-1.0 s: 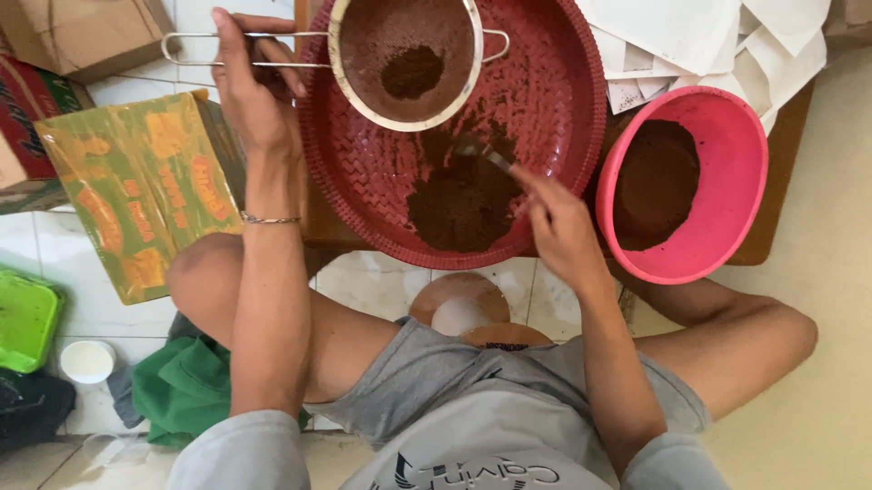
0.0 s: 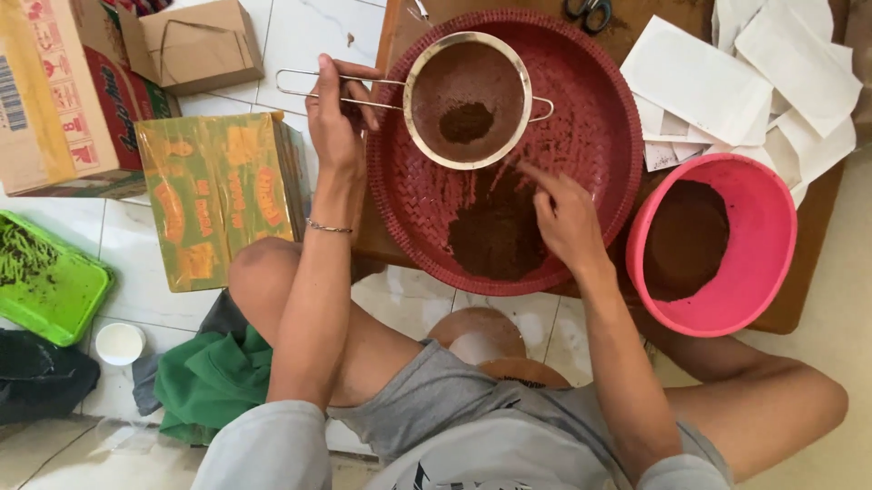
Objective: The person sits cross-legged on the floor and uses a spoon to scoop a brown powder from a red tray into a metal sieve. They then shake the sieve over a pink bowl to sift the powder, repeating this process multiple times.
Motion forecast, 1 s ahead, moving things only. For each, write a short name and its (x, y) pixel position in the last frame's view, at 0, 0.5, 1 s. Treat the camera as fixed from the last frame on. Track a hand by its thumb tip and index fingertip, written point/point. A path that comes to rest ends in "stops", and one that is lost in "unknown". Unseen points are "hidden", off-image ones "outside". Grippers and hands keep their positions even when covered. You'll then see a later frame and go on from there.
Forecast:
metal spoon: (508, 163) (530, 156) (528, 171)
right hand: (546, 195)/(525, 164) (557, 197)/(547, 165) (557, 206)/(544, 181)

